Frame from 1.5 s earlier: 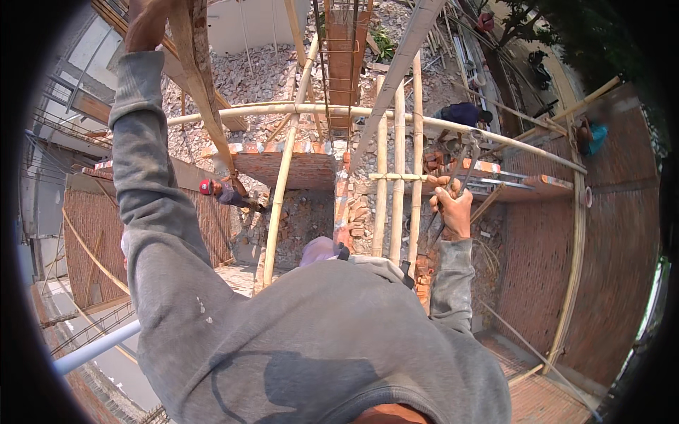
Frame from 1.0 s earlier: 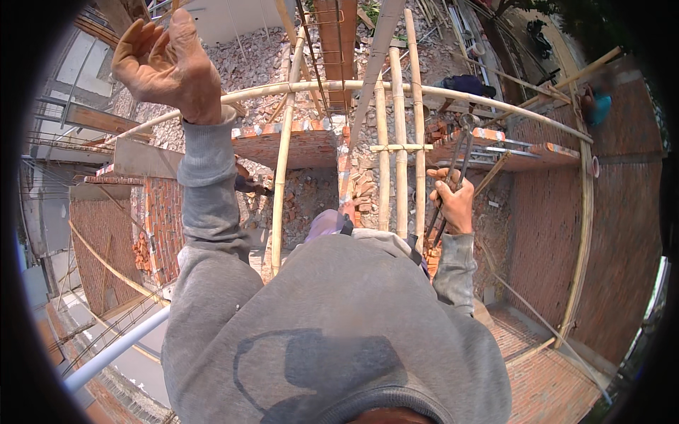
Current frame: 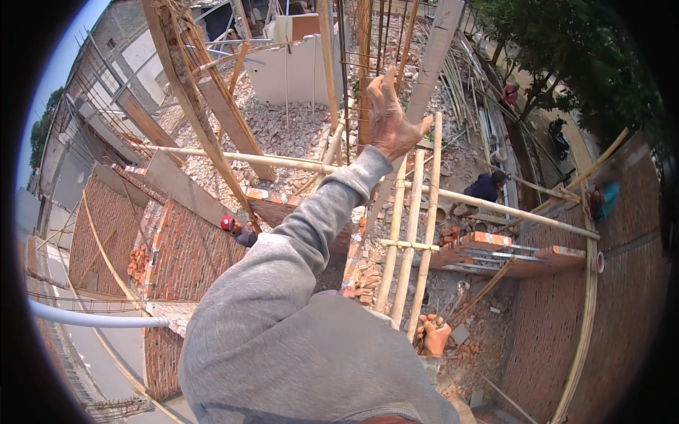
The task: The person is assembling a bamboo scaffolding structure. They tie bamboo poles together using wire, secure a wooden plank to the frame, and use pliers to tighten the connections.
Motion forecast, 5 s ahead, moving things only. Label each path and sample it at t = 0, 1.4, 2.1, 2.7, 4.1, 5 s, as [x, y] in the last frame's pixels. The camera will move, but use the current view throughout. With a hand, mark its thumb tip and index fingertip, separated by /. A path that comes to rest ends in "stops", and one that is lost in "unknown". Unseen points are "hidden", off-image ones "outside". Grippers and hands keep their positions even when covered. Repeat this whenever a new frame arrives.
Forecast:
long metal pliers: [424, 333] [416, 317] [413, 315] [422, 313] [430, 273] [482, 301]
left hand: [428, 118]/[389, 68] [375, 271]/[370, 263] [370, 278]/[368, 268] [338, 243]/[334, 235] [359, 104]/[337, 55] [424, 94]/[388, 46]
right hand: [427, 321]/[428, 318] [413, 310]/[413, 308] [410, 310]/[409, 309] [413, 314]/[412, 310] [420, 276]/[420, 272] [474, 302]/[474, 298]

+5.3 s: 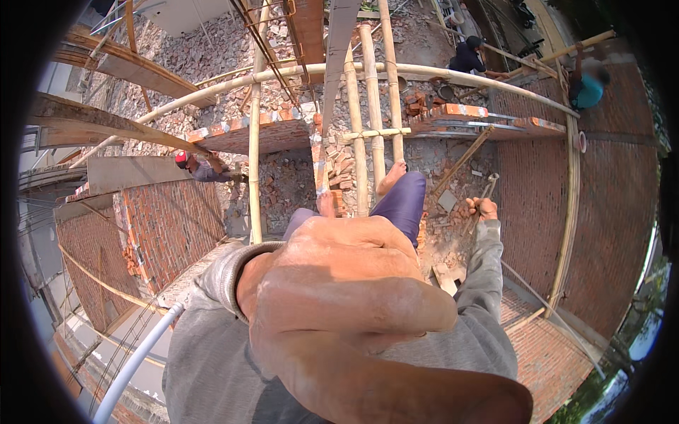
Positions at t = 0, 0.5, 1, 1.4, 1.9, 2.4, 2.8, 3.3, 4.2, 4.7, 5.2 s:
long metal pliers: [480, 205] [479, 196] [479, 194] [473, 195] [455, 211] [456, 213] [458, 207] [452, 217] [450, 205] [378, 200] [369, 203]
left hand: [433, 337]/[474, 325] [339, 252]/[358, 233] [319, 216]/[322, 200] [392, 40]/outside unknown
right hand: [476, 202]/[473, 198] [473, 195]/[471, 192] [479, 195]/[474, 193] [471, 196]/[467, 193] [455, 208]/[453, 206] [454, 212]/[451, 209] [454, 206]/[452, 203] [448, 215]/[446, 212] [442, 207]/[440, 201] [370, 205]/[366, 201] [360, 213]/[356, 209]

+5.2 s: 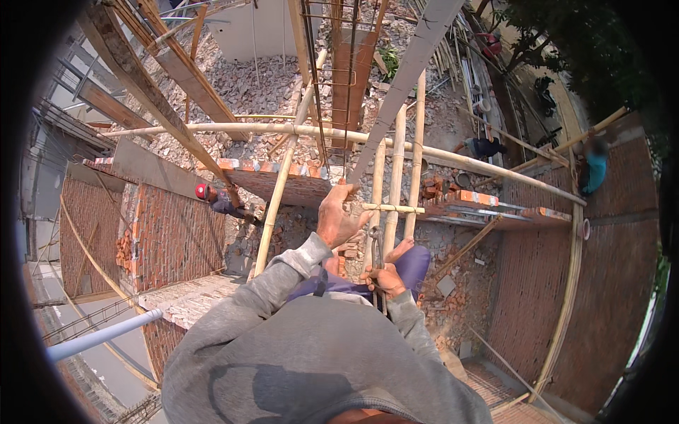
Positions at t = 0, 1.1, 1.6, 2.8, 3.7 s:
left hand: [369, 214]/[358, 189] [423, 65]/[378, 10] [347, 269]/[348, 248] [314, 277]/[311, 270] [114, 62]/[65, 68]

